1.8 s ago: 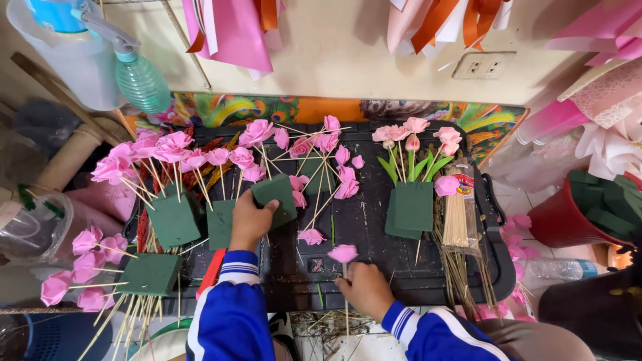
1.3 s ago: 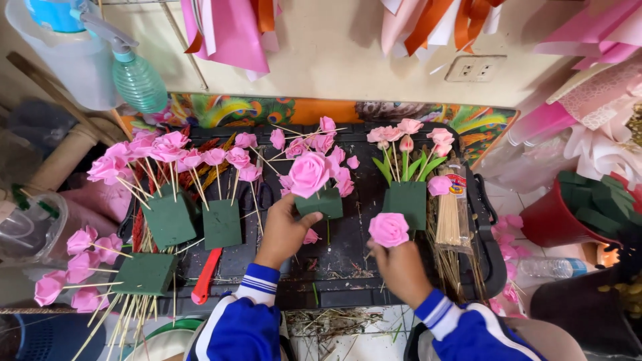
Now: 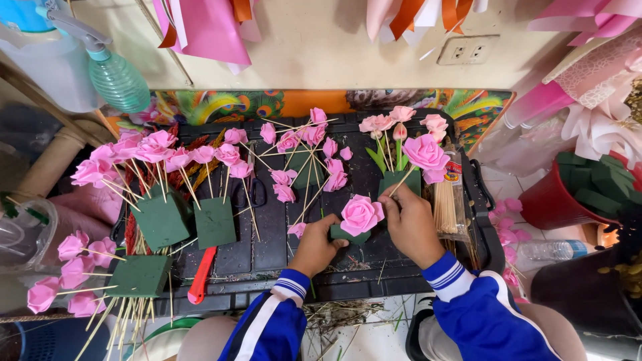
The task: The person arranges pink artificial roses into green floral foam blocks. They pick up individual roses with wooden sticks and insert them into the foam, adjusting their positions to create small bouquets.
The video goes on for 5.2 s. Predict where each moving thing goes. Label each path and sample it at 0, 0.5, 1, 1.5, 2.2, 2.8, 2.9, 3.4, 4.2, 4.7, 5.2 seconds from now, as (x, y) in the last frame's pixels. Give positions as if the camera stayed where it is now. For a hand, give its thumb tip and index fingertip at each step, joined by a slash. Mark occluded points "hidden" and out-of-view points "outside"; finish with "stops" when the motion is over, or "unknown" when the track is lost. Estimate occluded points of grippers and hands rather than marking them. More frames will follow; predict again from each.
green floral foam block with a pink rose: (349, 234) (349, 233) (348, 232) (348, 232) (348, 232) (346, 225) (347, 226) (361, 229) (362, 229) (354, 231) (353, 232)
pink rose on a wooden stick: (424, 153) (398, 161) (396, 166) (390, 168) (382, 179) (359, 151) (361, 154) (397, 158) (396, 159) (388, 168) (389, 169)
pink rose on a wooden stick: (336, 182) (336, 182) (336, 182) (336, 182) (336, 182) (336, 182) (336, 182) (336, 182) (342, 189) (298, 134) (319, 133)
pink rose on a wooden stick: (334, 166) (334, 166) (334, 166) (334, 166) (334, 166) (334, 166) (334, 166) (334, 166) (343, 172) (259, 203) (272, 254)
left hand: (345, 242)/(342, 232) (345, 241)/(342, 232) (350, 243)/(346, 231) (352, 242)/(346, 230) (354, 242)/(347, 231) (349, 237)/(342, 225) (349, 238)/(343, 226) (297, 205)/(292, 198) (307, 228)/(308, 229) (328, 202)/(328, 200) (334, 201)/(334, 201)
right hand: (388, 197)/(383, 200) (376, 209)/(369, 206) (381, 210)/(374, 209) (379, 210)/(374, 207) (376, 218)/(371, 218) (371, 212)/(371, 208) (369, 216)/(366, 204) (369, 226)/(368, 216) (372, 227)/(371, 218) (359, 230)/(360, 213) (362, 231)/(367, 203)

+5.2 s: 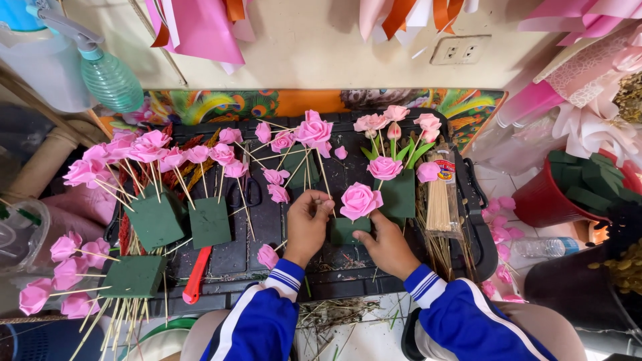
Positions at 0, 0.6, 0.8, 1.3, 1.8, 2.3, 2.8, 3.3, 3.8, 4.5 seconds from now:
pink rose on a wooden stick: (314, 132) (320, 138) (329, 147) (332, 153) (330, 158) (323, 182) (331, 163) stops
left hand: (330, 201)/(330, 200) (332, 205)/(332, 204) (335, 211)/(334, 210) (337, 212)/(339, 212) (338, 211)/(337, 205) (336, 222)/(335, 224) (333, 208)/(337, 207) (334, 209)/(337, 210) (334, 210)/(336, 211) (332, 204)/(336, 207)
right hand: (357, 230)/(362, 202) (358, 233)/(364, 205) (360, 234)/(364, 208) (360, 237)/(362, 214) (358, 233)/(357, 209) (356, 236)/(356, 214) (356, 231)/(360, 203) stops

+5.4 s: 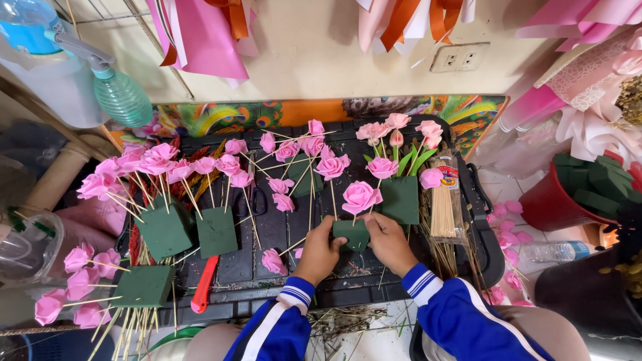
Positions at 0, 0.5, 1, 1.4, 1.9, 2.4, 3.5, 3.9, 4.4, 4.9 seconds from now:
green floral foam block with a pink rose: (350, 235) (351, 234) (314, 203) (282, 191) (336, 214) (349, 224) stops
pink rose on a wooden stick: (382, 167) (382, 167) (324, 120) (255, 102) (344, 139) (373, 165) (374, 166) stops
pink rose on a wooden stick: (332, 165) (332, 164) (259, 135) (198, 133) (288, 153) (321, 171) stops
pink rose on a wooden stick: (274, 262) (274, 262) (322, 244) (370, 227) (447, 199) (406, 223) (412, 233) (410, 237) (399, 241) (392, 236)
left hand: (344, 238)/(342, 227) (344, 237)/(342, 226) (308, 210)/(302, 196) (278, 198)/(269, 184) (332, 221)/(326, 207) (344, 233)/(339, 221) stops
right hand: (367, 218)/(357, 220) (371, 211)/(361, 214) (367, 210)/(359, 208) (336, 237)/(334, 238) (380, 224)/(372, 217) (368, 228)/(366, 226) (370, 228)/(372, 228) (368, 230)/(372, 225) (364, 234)/(369, 229) (374, 231)/(368, 224)

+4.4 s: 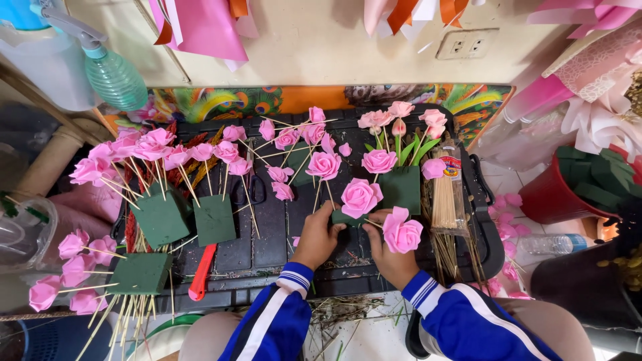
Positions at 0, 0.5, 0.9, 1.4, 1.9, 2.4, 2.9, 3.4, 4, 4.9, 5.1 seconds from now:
green floral foam block with a pink rose: (348, 218) (348, 218) (349, 217) (347, 218) (348, 219) (349, 213) (356, 222) (355, 222) (360, 212) (372, 202) (373, 203)
pink rose on a wooden stick: (379, 161) (380, 159) (380, 159) (382, 164) (387, 168) (367, 140) (376, 147) (378, 149) (399, 148) (437, 143) (435, 141)
pink rose on a wooden stick: (324, 165) (327, 162) (325, 163) (326, 167) (332, 165) (313, 145) (326, 147) (328, 150) (341, 142) (375, 129) (377, 128)
pink rose on a wooden stick: (401, 232) (394, 226) (396, 223) (393, 228) (388, 233) (381, 200) (395, 197) (395, 200) (405, 210) (440, 215) (441, 212)
pink rose on a wooden stick: (296, 241) (296, 241) (296, 241) (296, 241) (296, 241) (296, 241) (296, 241) (296, 241) (296, 241) (363, 231) (324, 201)
left hand: (345, 224)/(342, 213) (346, 223)/(343, 214) (346, 224)/(343, 214) (346, 224)/(344, 214) (347, 227)/(345, 216) (345, 218)/(342, 207) (351, 227)/(345, 213) (349, 227)/(343, 214) (293, 237)/(296, 227) (336, 217)/(333, 219) (315, 199)/(322, 196)
right hand: (366, 224)/(371, 219) (375, 221)/(370, 214) (367, 222)/(366, 218) (361, 224)/(371, 222) (360, 226)/(370, 230) (365, 216)/(380, 192) (376, 214)/(375, 209) (376, 214)/(375, 210) (372, 218)/(381, 198) (385, 206)/(390, 185) (382, 211)/(388, 184)

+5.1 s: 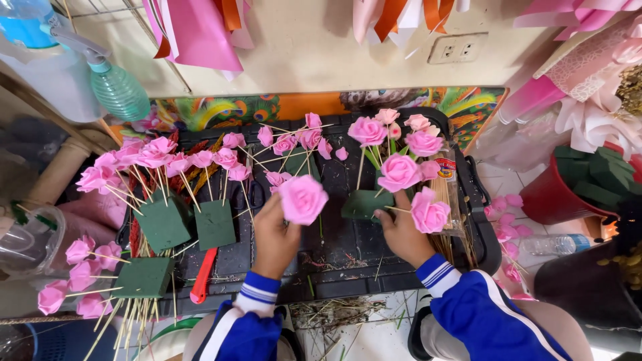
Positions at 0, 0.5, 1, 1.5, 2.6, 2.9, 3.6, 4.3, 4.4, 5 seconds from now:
green floral foam block with a pink rose: (366, 205) (351, 216) (351, 218) (352, 217) stops
pink rose on a wooden stick: (424, 142) (383, 160) stops
pink rose on a wooden stick: (367, 131) (329, 156) stops
pink rose on a wooden stick: (429, 212) (389, 222) (392, 219) (389, 220) (389, 222) (387, 220) (386, 221) (387, 222) (386, 222) (392, 219)
pink rose on a wooden stick: (302, 200) (310, 220) (311, 226) (314, 226) (326, 232) (326, 230) (326, 230) (325, 230) (325, 230) (330, 230)
left hand: (307, 201)/(313, 198) (326, 217)/(328, 217) (329, 220)/(329, 216) (329, 220)/(328, 214) (336, 222)/(334, 216) (336, 226)/(331, 209) (337, 230)/(332, 210) (336, 229)/(332, 210) (333, 227)/(333, 210) (339, 227)/(337, 216)
right hand: (375, 212)/(380, 185) (357, 224)/(365, 205) (358, 224)/(365, 201) (357, 225)/(362, 204) (357, 222)/(362, 207) (359, 224)/(361, 200) stops

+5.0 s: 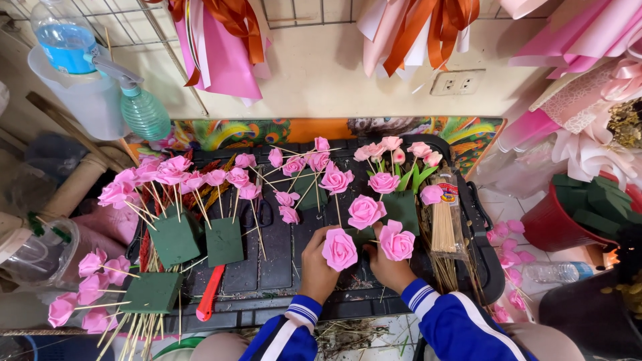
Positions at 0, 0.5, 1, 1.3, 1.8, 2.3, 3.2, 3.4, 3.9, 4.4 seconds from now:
green floral foam block with a pink rose: (361, 238) (358, 238) (348, 234) (351, 236) (347, 238) (347, 237) (346, 234) (354, 239) (355, 245) (349, 235)
pink rose on a wooden stick: (384, 183) (382, 182) (389, 199) (392, 201) (385, 199) (384, 194) (390, 186) (392, 186) (384, 193) (397, 217)
pink rose on a wooden stick: (335, 179) (334, 179) (332, 199) (335, 204) (332, 202) (332, 194) (328, 187) (338, 180) (332, 190) (334, 216)
pink rose on a wooden stick: (396, 241) (395, 240) (398, 264) (402, 266) (398, 262) (393, 257) (402, 260) (400, 253) (393, 256) (397, 284)
pink rose on a wooden stick: (339, 249) (337, 250) (338, 271) (343, 275) (342, 272) (337, 262) (337, 267) (340, 255) (336, 262) (336, 285)
left hand: (346, 247)/(345, 236) (346, 243)/(342, 234) (346, 244)/(348, 243) (348, 246)/(347, 247) (348, 249)/(347, 251) (346, 245)/(343, 247) (348, 245)/(345, 242) (346, 246)/(341, 241) (347, 253)/(340, 245) (349, 250)/(343, 221)
right hand: (365, 246)/(369, 219) (365, 243)/(367, 226) (367, 234)/(371, 229) (379, 230)/(381, 232) (389, 224)/(386, 227) (383, 222)/(382, 217) (351, 240)/(366, 214) (353, 242)/(362, 219) (352, 248)/(360, 226) (353, 243)/(361, 227)

